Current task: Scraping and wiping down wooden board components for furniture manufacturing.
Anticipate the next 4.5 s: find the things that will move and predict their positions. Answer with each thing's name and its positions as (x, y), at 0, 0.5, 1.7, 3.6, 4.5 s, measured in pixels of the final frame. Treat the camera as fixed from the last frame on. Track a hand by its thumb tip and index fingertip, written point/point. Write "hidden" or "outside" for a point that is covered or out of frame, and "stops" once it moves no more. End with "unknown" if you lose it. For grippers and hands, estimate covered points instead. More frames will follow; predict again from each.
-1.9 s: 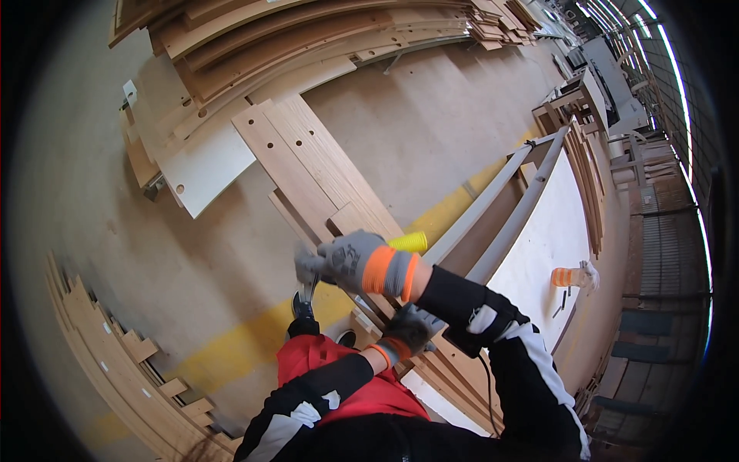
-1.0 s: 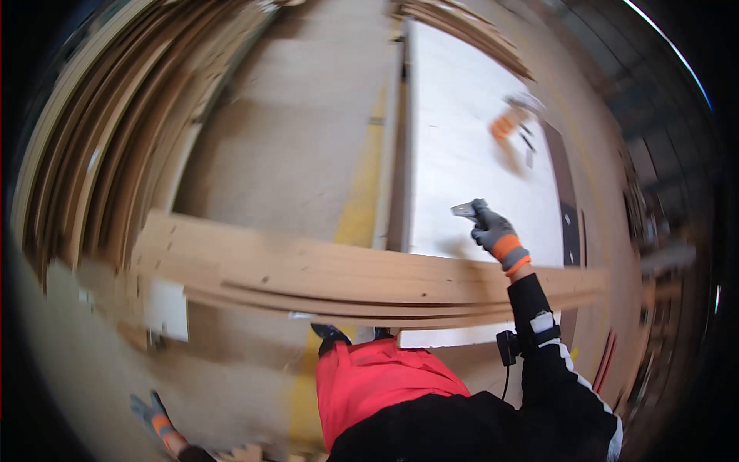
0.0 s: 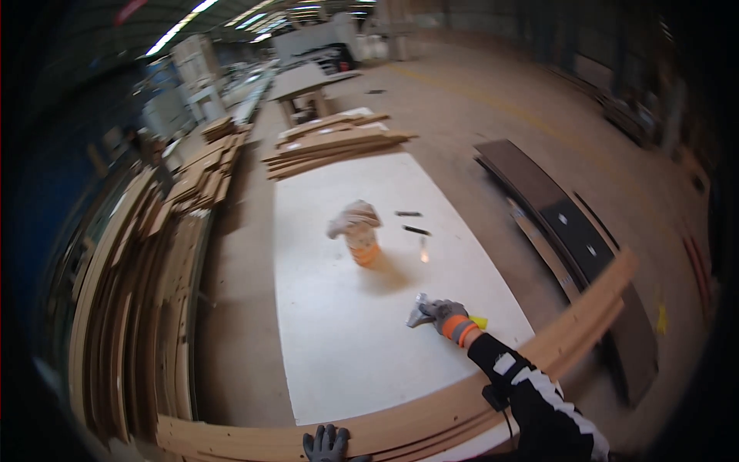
yellow-handled scraper: (441, 315) (415, 276) (401, 265) stops
shorter drilled wooden slat: (421, 410) (419, 417) (383, 350) (399, 339) (399, 339)
shorter wooden slat with white sticker: hidden hidden hidden (415, 448) (426, 423)
long drilled wooden slat: hidden hidden hidden outside (431, 444)
left hand: (367, 456)/(341, 429) (361, 433)/(345, 410) (321, 362)/(295, 345) outside outside/(304, 442)
right hand: (435, 316)/(423, 307) (420, 278)/(411, 267) (449, 348)/(441, 328) (486, 456)/(477, 434) (466, 445)/(453, 431)

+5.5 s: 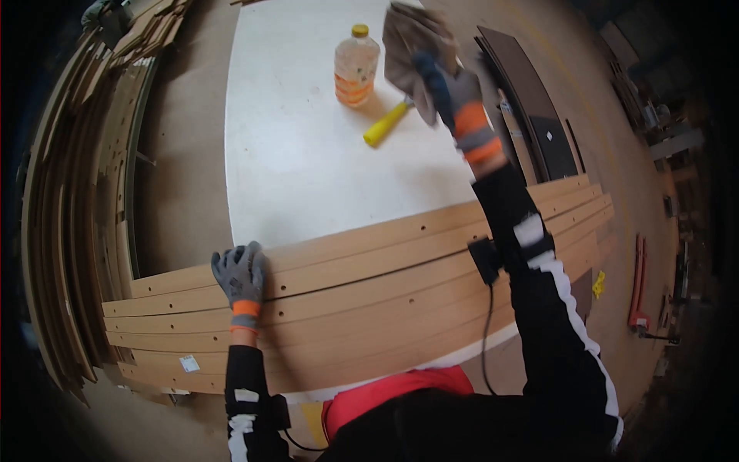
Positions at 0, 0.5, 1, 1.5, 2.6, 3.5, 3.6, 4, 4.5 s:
beige wiping rag: (412, 52) (302, 344) (467, 277) (537, 275) (453, 186) (421, 199) (421, 221) (419, 194) (553, 291)
plastic bottle with orange label and yellow cap: (356, 69) (356, 69) (356, 69) (356, 69) (357, 71) (353, 198) (349, 199) (337, 167) (325, 159)
shorter drilled wooden slat: (369, 239) (406, 215) stops
left hand: (258, 258)/(250, 246) (242, 248)/(240, 236) (168, 293)/(163, 278) (301, 280)/(305, 258) (365, 82)/(335, 65) (340, 208)/(370, 183) (338, 206)/(365, 181) (346, 182)/(320, 148) (298, 207)/(254, 180)
right hand: (412, 63)/(414, 67) (320, 340)/(313, 329) (480, 325)/(483, 310) (522, 281)/(529, 272) (482, 178)/(453, 163) (389, 226)/(410, 182) (387, 237)/(407, 195) (463, 185)/(419, 171) (565, 294)/(553, 278)

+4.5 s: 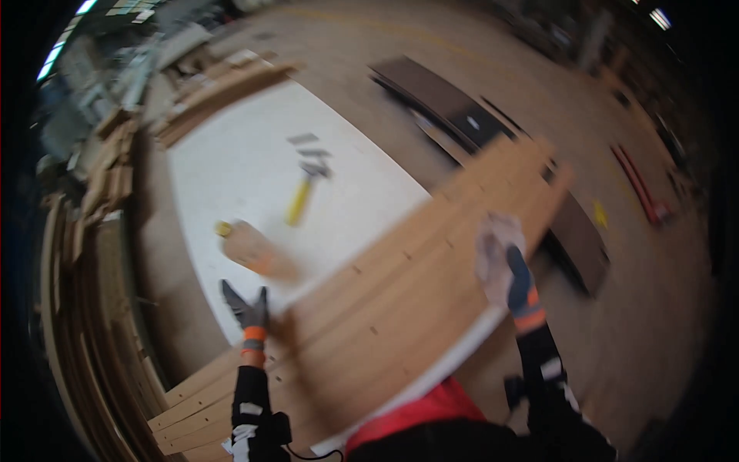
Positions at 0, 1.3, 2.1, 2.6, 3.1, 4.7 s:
beige wiping rag: (497, 254) (427, 264) (525, 202) (452, 290) (473, 282) (512, 190)
left hand: (263, 292)/(222, 283) (295, 356)/(273, 340) (388, 354)/(366, 337) (365, 355)/(344, 341) (375, 361)/(358, 348) (398, 269)/(381, 263)
right hand: (511, 249)/(493, 243) (421, 289)/(432, 263) (518, 209)/(525, 201) (455, 295)/(450, 284) (482, 289)/(468, 273) (520, 204)/(514, 186)

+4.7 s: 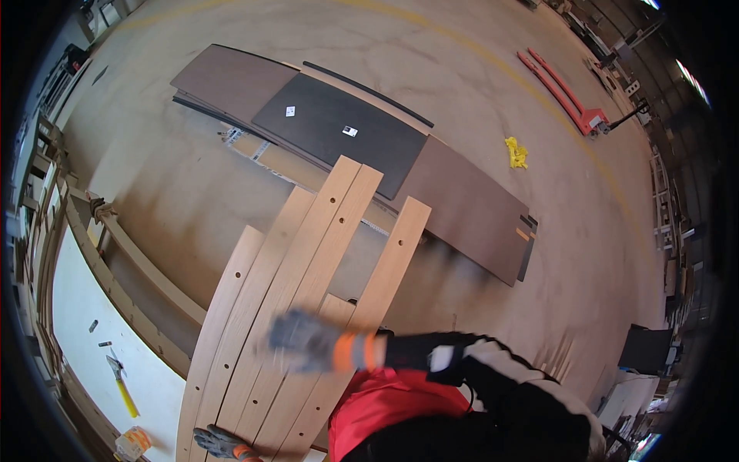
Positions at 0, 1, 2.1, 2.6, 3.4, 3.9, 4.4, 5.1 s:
beige wiping rag: (275, 344) (238, 279) (279, 217) (245, 264) (200, 358) outside outside outside
left hand: (213, 428)/(198, 430) (215, 430)/(199, 433) (195, 417)/(179, 415) (194, 422)/(179, 420) outside outside outside outside
right hand: (295, 357)/(275, 338) (238, 298)/(229, 280) (280, 237)/(277, 209) (255, 285)/(239, 258) (209, 367)/(191, 350) outside outside outside

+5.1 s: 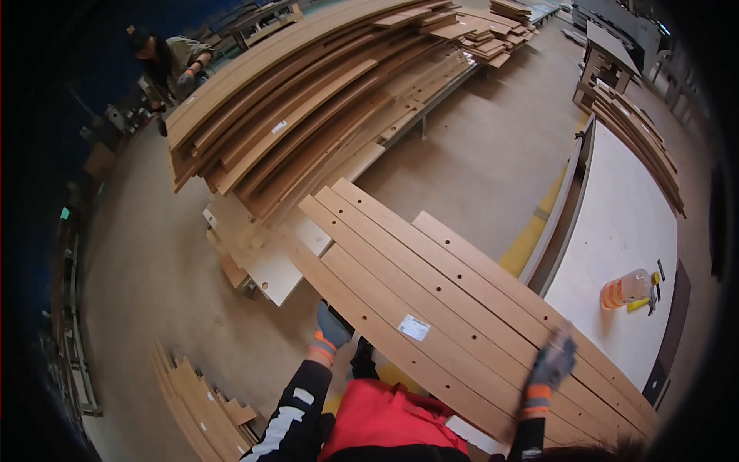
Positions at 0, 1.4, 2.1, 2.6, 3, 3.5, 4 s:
beige wiping rag: (561, 338) (431, 310) (322, 180) (489, 282) (473, 275) (388, 231) (387, 229)
left hand: (331, 302)/(345, 294) (329, 285)/(347, 287) (328, 277)/(340, 276) (282, 275)/(286, 263) (338, 233)/(340, 225) (324, 195)/(330, 193) (315, 201)/(311, 202)
right hand: (554, 340)/(566, 325) (420, 320)/(429, 312) (322, 193)/(330, 183) (499, 275)/(481, 267) (458, 294)/(479, 278) (384, 248)/(400, 231) (384, 245)/(399, 228)

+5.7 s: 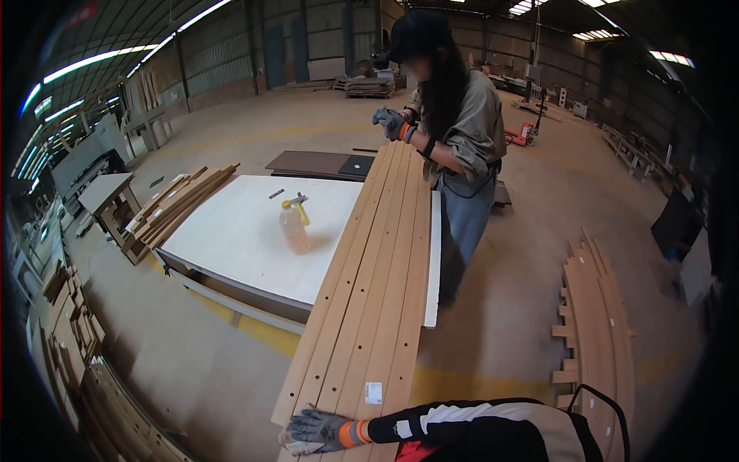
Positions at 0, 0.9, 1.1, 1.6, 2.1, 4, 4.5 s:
beige wiping rag: (296, 444) hidden hidden hidden hidden outside (316, 424)
right hand: (313, 442)/(291, 434) outside outside outside outside outside (330, 448)/(317, 438)

